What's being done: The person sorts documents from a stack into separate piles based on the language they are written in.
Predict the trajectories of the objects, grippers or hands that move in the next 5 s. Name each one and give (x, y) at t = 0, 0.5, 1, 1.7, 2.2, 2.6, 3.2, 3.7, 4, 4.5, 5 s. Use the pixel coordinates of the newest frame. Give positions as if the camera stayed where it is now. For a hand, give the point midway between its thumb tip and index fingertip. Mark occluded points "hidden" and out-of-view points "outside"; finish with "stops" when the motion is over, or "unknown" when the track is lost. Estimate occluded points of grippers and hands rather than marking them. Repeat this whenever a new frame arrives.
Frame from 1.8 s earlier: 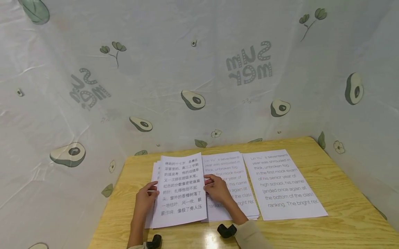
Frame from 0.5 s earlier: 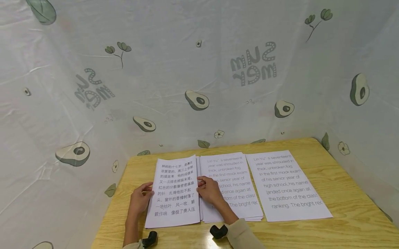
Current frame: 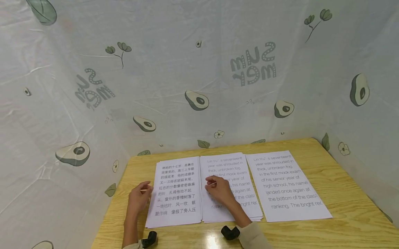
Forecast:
white sheet with English text: (228, 186) (228, 186) (228, 186) (228, 186) (228, 186) (228, 186) (229, 185) (230, 183) (229, 181) (233, 182) (250, 180)
left hand: (155, 185) (179, 182) (202, 179) (207, 181) (207, 184) (208, 183) (210, 180) (209, 181) (208, 180) (212, 180) (227, 180)
right hand: (209, 184) (229, 180) (245, 178) (256, 180) (254, 183) (253, 181) (253, 180) (255, 179) (256, 179) (260, 179) (277, 179)

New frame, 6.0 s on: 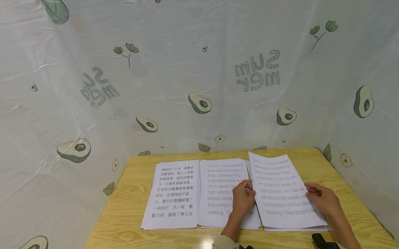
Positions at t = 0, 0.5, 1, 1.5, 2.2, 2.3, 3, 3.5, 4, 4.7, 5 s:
left hand: (258, 186) (262, 187) (262, 187) (247, 184) (211, 182) (209, 182) (204, 185) (205, 188) stops
right hand: (310, 188) (316, 189) (317, 190) (301, 185) (273, 181) (271, 181) (256, 184) (254, 187) stops

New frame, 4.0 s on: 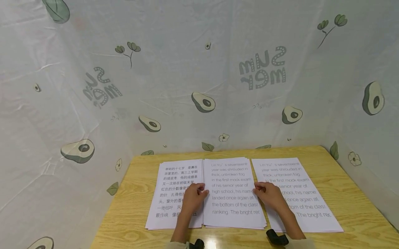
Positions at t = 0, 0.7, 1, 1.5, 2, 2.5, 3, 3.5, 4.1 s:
white sheet with English text: (231, 192) (231, 192) (231, 192) (231, 191) (231, 191) (232, 189) (230, 185) (234, 185) (256, 188)
left hand: (211, 189) (211, 188) (211, 188) (211, 189) (212, 187) (212, 187) (209, 184) (214, 185) (234, 186)
right hand: (258, 187) (258, 187) (258, 187) (258, 187) (257, 186) (257, 185) (257, 183) (261, 181) (283, 183)

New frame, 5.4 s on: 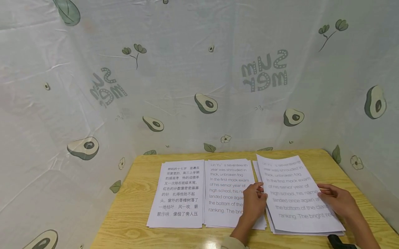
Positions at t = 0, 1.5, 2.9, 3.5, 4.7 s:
left hand: (268, 189) (238, 186) (209, 187) (210, 189) (215, 188)
right hand: (322, 188) (295, 188) (258, 188) (257, 188) (254, 185)

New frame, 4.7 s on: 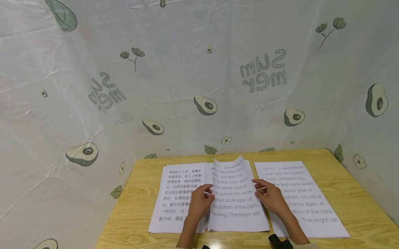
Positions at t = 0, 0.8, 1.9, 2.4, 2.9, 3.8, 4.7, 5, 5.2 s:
white sheet with English text: (234, 194) (237, 190) (272, 193) (284, 192) (295, 194) stops
left hand: (217, 191) (216, 189) (249, 193) (260, 191) (271, 191) (271, 191) (228, 185) (215, 184) (211, 184)
right hand: (257, 187) (264, 185) (300, 188) (312, 187) (324, 187) (326, 190) (290, 187) (274, 184) (268, 183)

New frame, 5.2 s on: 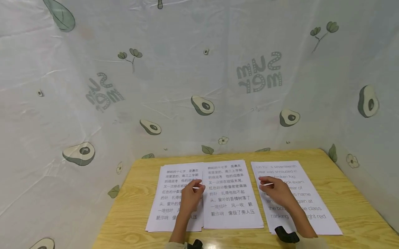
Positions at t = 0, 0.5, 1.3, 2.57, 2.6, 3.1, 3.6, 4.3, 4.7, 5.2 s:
white sheet with Chinese text: (229, 193) (229, 193) (229, 193) (229, 193) (229, 193) (230, 193) (232, 191) (227, 182) (218, 184) (203, 188)
left hand: (208, 184) (209, 187) (210, 188) (210, 189) (210, 189) (214, 187) (213, 188) (205, 183) (197, 185) (182, 188)
right hand: (263, 183) (255, 185) (256, 187) (255, 187) (254, 187) (252, 185) (256, 182) (255, 181) (246, 182) (230, 186)

